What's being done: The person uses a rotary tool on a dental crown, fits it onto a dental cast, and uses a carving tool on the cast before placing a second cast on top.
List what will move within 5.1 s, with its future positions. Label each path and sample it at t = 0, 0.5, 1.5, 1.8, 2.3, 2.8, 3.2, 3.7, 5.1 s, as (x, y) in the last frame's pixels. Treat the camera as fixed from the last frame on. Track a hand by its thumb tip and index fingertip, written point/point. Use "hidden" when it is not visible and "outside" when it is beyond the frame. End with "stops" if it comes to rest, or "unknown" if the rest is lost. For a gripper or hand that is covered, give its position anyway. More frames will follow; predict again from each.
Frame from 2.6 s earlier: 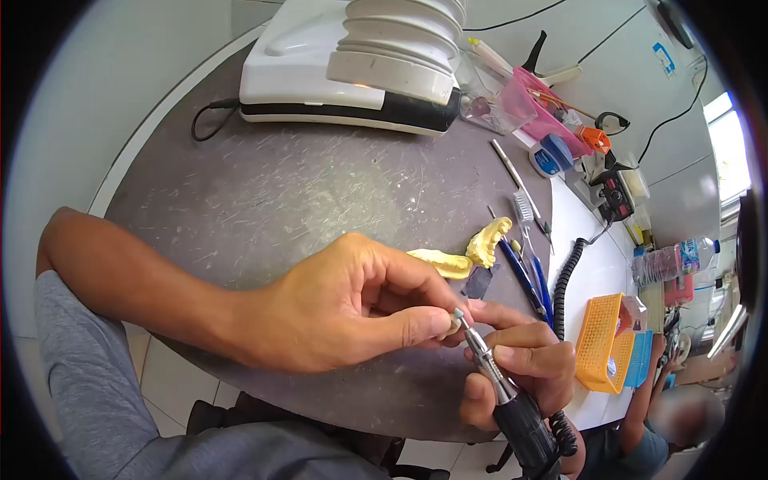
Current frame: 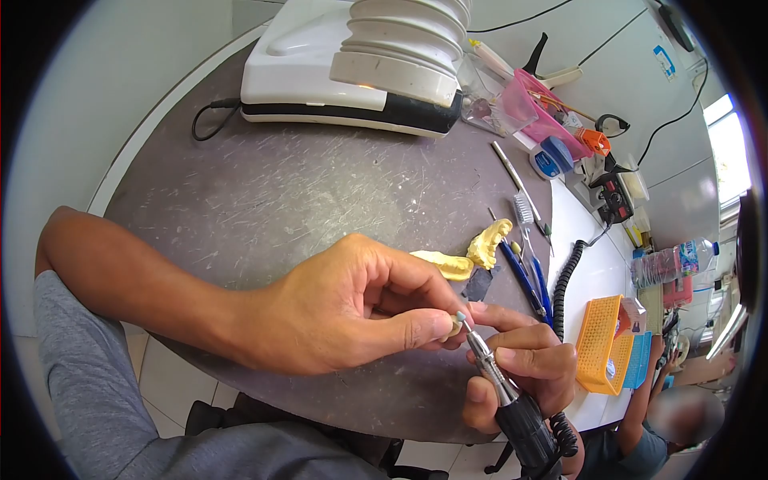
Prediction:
black and silver rotary handpiece: (511, 404) (512, 406) (625, 289) (612, 250) (570, 241) (571, 241) (570, 241) (572, 240) (579, 259)
small ivory dental crown bridge: hidden (456, 325) (450, 325) (452, 280) (441, 291) (429, 310) (425, 309) (423, 310) (453, 298)
yellow full-arch dental cast: (443, 265) (443, 265) (443, 265) (443, 265) (443, 265) (428, 304) (425, 304) (422, 305) (439, 300)
right hand: (447, 381)/(502, 352) (448, 381)/(503, 352) (610, 256)/(600, 271) (593, 241)/(590, 240) (554, 251)/(570, 251) (552, 250)/(573, 250) (554, 254)/(575, 253) (561, 255)/(579, 257) (463, 320)/(472, 285)

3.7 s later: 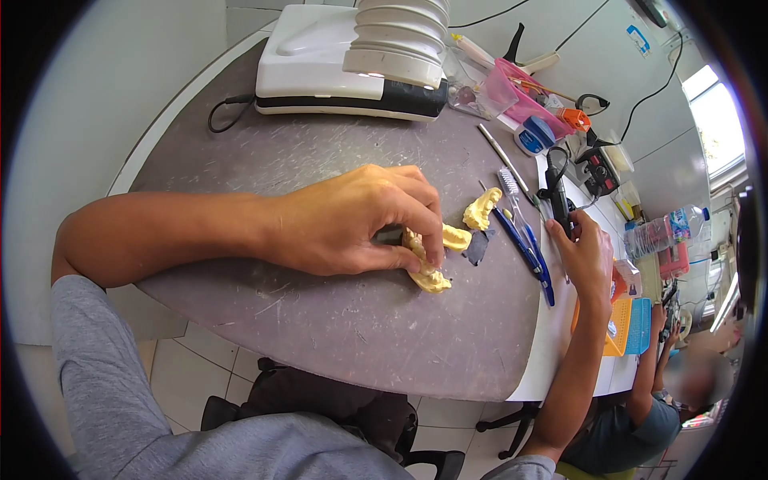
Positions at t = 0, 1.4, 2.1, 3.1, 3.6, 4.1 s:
small ivory dental crown bridge: (428, 264) (454, 249) (453, 247) (458, 259) stops
yellow full-arch dental cast: (427, 258) (441, 251) stops
left hand: (412, 277)/(431, 266) (425, 274)/(459, 238) (420, 266)/(456, 227) (428, 274)/(442, 229) stops
right hand: (550, 222)/(569, 224) (464, 269)/(470, 241) (465, 269)/(471, 242) (453, 287)/(471, 255) (455, 285)/(475, 249) (455, 286)/(476, 243)

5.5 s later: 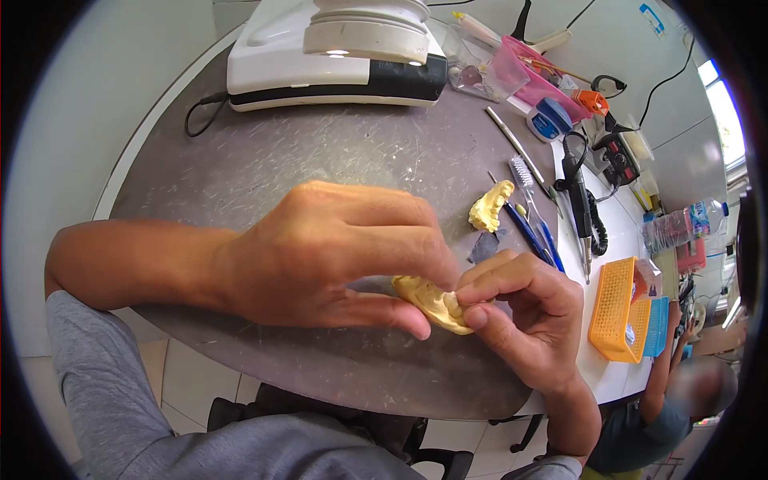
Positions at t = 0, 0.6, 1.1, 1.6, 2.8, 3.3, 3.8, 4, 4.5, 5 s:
small ivory dental crown bridge: (452, 305) (454, 313) (453, 316) (453, 317) (457, 280) (450, 296) (444, 291) (442, 287) (449, 289) (498, 295)
yellow full-arch dental cast: (432, 305) (433, 313) (434, 317) (434, 317) (442, 285) (444, 300) (425, 290) (423, 292) (432, 301) (432, 307)
metal carving tool: (521, 152) (521, 152) (521, 152) (521, 152) (514, 142) (584, 314) (532, 322) (529, 322) (531, 322) (532, 340)
left hand: (415, 339)/(437, 283) (417, 352)/(440, 289) (415, 353)/(437, 295) (416, 355)/(438, 297) (415, 318)/(447, 261) (414, 321)/(448, 282) (418, 329)/(446, 263) (416, 330)/(446, 265) (415, 323)/(424, 280) (398, 329)/(411, 302)
right hand: (466, 312)/(461, 293) (465, 323)/(465, 303) (467, 323)/(467, 303) (465, 325)/(463, 308) (543, 169)/(543, 150) (558, 241)/(528, 237) (453, 311)/(462, 286) (447, 313)/(460, 294) (450, 309)/(469, 290) (498, 314)/(518, 303)

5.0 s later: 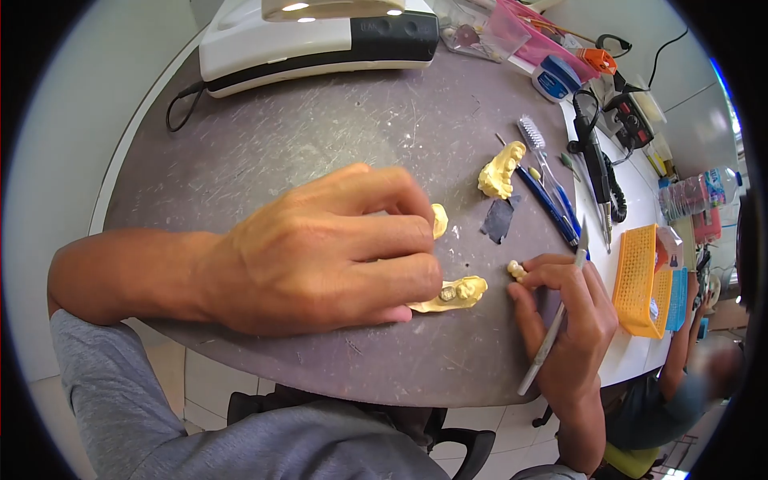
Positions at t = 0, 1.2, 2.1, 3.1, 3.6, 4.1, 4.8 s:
yellow full-arch dental cast: (442, 288) (408, 334) (407, 335) (409, 337) (417, 348) (415, 335) (412, 317)
metal carving tool: (556, 320) (423, 450) (422, 443) (425, 440) (427, 438) (424, 435) (622, 418)
left hand: (404, 315)/(417, 285) (393, 340)/(461, 295) (399, 338)/(457, 298) (399, 339)/(458, 299) (412, 349)/(460, 308) (406, 339)/(462, 309) (387, 329)/(462, 253)
right hand: (516, 291)/(538, 278) (396, 382)/(431, 391) (390, 382)/(425, 388) unknown

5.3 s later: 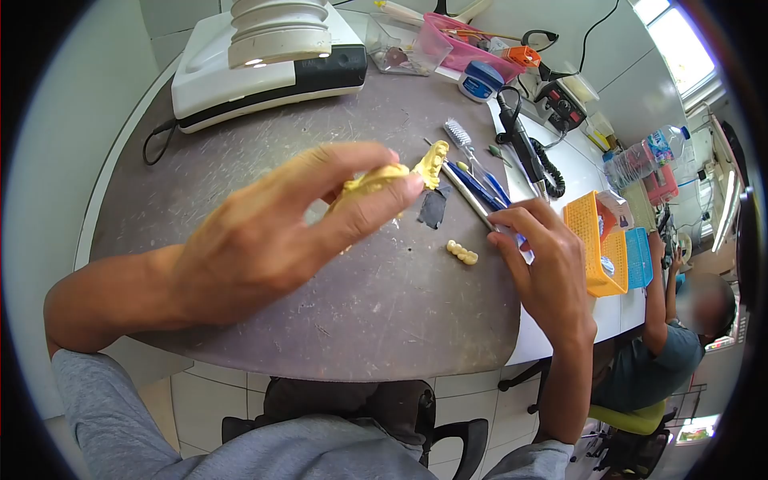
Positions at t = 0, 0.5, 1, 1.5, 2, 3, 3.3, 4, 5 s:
small ivory dental crown bridge: (462, 252) (459, 251) (479, 146) (447, 194) (435, 205) (432, 224) (432, 225) (438, 211) (435, 218)
yellow full-arch dental cast: (374, 185) (408, 233) (410, 184) (416, 192) (416, 199) (419, 201) stops
metal carving tool: (478, 208) (456, 177) stops
left hand: (352, 237)/(408, 183) (365, 264)/(436, 239) (405, 177)/(415, 135) (413, 225)/(414, 145) (410, 239)/(413, 150) (412, 242)/(417, 146) unknown
right hand: (495, 239)/(501, 219) (467, 262)/(468, 245) (481, 152)/(472, 144) (446, 201)/(444, 187) (431, 214)/(432, 199) (434, 216)/(433, 205) (435, 217)/(432, 205) (426, 230)/(429, 207) (435, 219)/(431, 215)

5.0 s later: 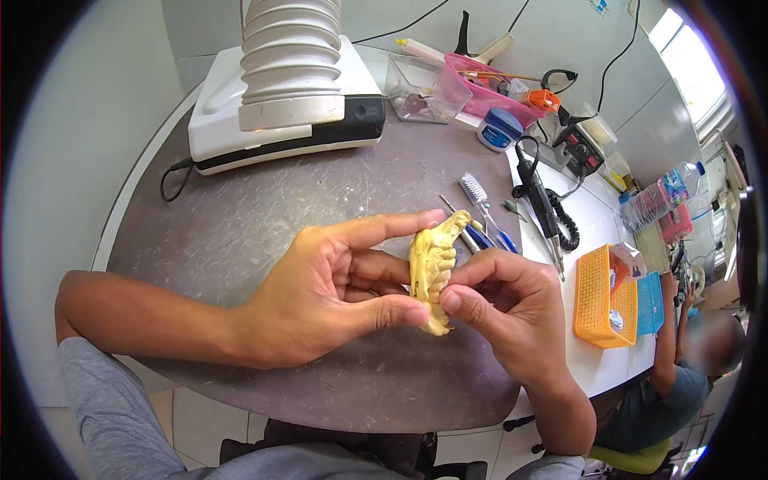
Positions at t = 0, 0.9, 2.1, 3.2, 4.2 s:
small ivory dental crown bridge: (442, 292) (440, 290) (403, 274) hidden hidden
yellow full-arch dental cast: (431, 274) (433, 277) (435, 253) (429, 269) (428, 306)
left hand: (423, 317)/(428, 212) (424, 309)/(430, 217) (406, 267)/(433, 229) (410, 261)/(429, 248) (401, 328)/(441, 267)
right hand: (441, 294)/(438, 286) (444, 286)/(441, 282) (440, 302)/(457, 219) (449, 301)/(463, 228) (416, 326)/(445, 278)

